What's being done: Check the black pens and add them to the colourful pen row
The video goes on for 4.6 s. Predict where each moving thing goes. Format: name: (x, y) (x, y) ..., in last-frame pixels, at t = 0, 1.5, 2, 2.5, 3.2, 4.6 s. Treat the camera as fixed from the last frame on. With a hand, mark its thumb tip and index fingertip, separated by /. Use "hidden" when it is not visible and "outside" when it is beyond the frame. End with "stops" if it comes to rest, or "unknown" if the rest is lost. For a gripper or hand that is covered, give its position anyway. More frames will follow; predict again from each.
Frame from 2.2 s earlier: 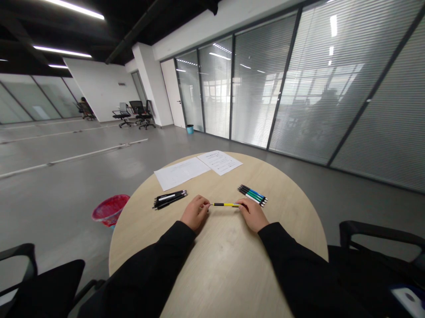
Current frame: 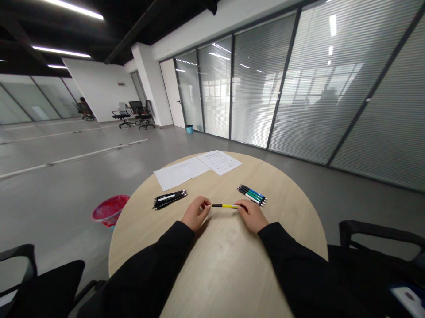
left hand: (210, 206)/(210, 207) (202, 204)/(205, 204) (202, 206)/(204, 204) (204, 204)/(204, 208) (204, 203)/(205, 205) (207, 205)/(208, 207)

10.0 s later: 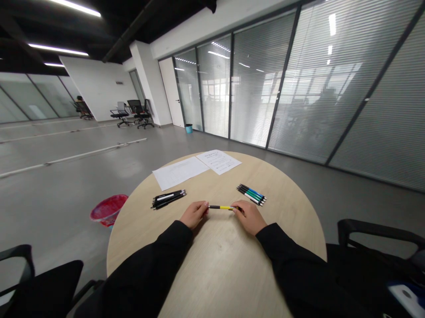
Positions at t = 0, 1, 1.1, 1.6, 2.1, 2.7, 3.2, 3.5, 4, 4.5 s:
yellow pen with black grip: (224, 208) (224, 207) (224, 207) (224, 207) (224, 208) (220, 206) (213, 210) stops
small metal pen tip: (209, 207) (209, 207) (208, 207) (209, 207) (208, 208) (207, 200) (210, 191) (213, 192) stops
left hand: (210, 202)/(206, 215) (212, 208)/(209, 210) (212, 208)/(209, 209) (212, 208)/(209, 210) (212, 204)/(207, 216) (209, 200)/(206, 206) (213, 199)/(216, 200) (216, 201)/(219, 203) stops
right hand: (234, 209)/(230, 209) (234, 210)/(231, 209) (234, 210)/(230, 209) (234, 209)/(231, 209) (234, 210)/(230, 209) (230, 213)/(226, 206) (218, 233)/(211, 229) (218, 232)/(214, 231) stops

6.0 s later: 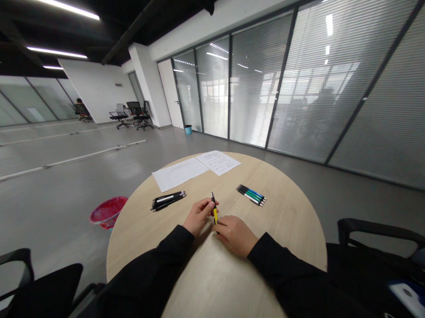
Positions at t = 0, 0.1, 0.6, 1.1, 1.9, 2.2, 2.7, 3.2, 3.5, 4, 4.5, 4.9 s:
yellow pen with black grip: (215, 212) (215, 212) (215, 213) (215, 208) (240, 201) (246, 199) stops
small metal pen tip: (212, 193) (212, 193) (209, 194) (199, 198) (226, 193) (234, 192) stops
left hand: (216, 203)/(218, 206) (216, 203)/(218, 206) (214, 203)/(216, 206) (210, 201)/(208, 205) (211, 204)/(208, 207) (211, 204)/(208, 207) (211, 205)/(208, 208) (211, 205)/(209, 209) (211, 205)/(209, 209) (213, 207)/(210, 211) (213, 217)/(214, 217) (214, 218)/(215, 217)
right hand: (217, 235)/(215, 233) (217, 235)/(215, 234) (219, 236)/(215, 234) (228, 218)/(226, 211) (251, 207)/(251, 208) (255, 206)/(257, 207) (259, 206)/(260, 208) (259, 205)/(259, 207) (259, 205)/(260, 207) (249, 206)/(251, 208) (236, 221)/(237, 221) (236, 222)/(237, 222)

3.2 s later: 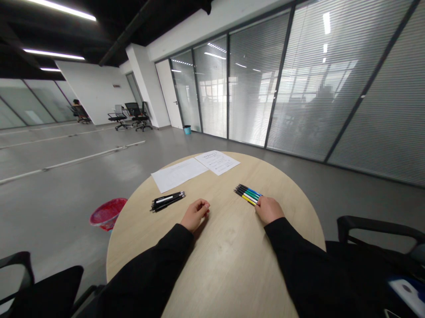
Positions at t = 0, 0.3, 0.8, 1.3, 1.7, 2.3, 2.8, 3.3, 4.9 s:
black pen with white label: (167, 198) (167, 198) (167, 198) (167, 198) (167, 198) (167, 198) (169, 198) (169, 198) (203, 204)
left hand: (211, 205)/(208, 209) (211, 205)/(208, 209) (212, 207)/(210, 211) (213, 216)/(213, 217) (214, 217)/(214, 217) (208, 211)/(210, 209) (178, 197)/(177, 192) (176, 196)/(176, 195) (208, 210)/(211, 209)
right hand: (259, 204)/(259, 206) (259, 204)/(259, 206) (249, 205)/(250, 208) (236, 220)/(237, 221) (236, 221)/(237, 221) (235, 221)/(236, 221) (235, 219)/(235, 221) (234, 217)/(234, 220) (233, 216)/(229, 214)

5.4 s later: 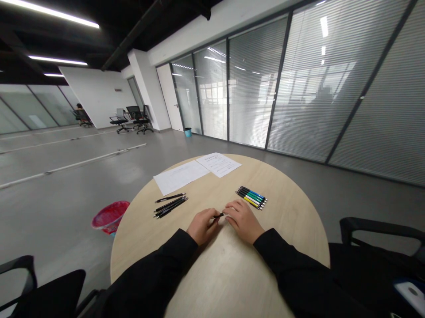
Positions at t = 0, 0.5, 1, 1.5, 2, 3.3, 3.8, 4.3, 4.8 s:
black pen with white label: (219, 216) (222, 212) (223, 209) stops
left hand: (220, 219)/(221, 220) (217, 214)/(216, 214) (211, 211)/(211, 212) (209, 211)/(207, 211) stops
right hand: (227, 217)/(222, 212) (228, 214)/(227, 213) (233, 209)/(231, 209) (236, 207)/(234, 206) (238, 207)/(234, 206) (240, 206)/(237, 206) (240, 206)/(238, 206) (240, 205)/(238, 207) (240, 204)/(239, 210)

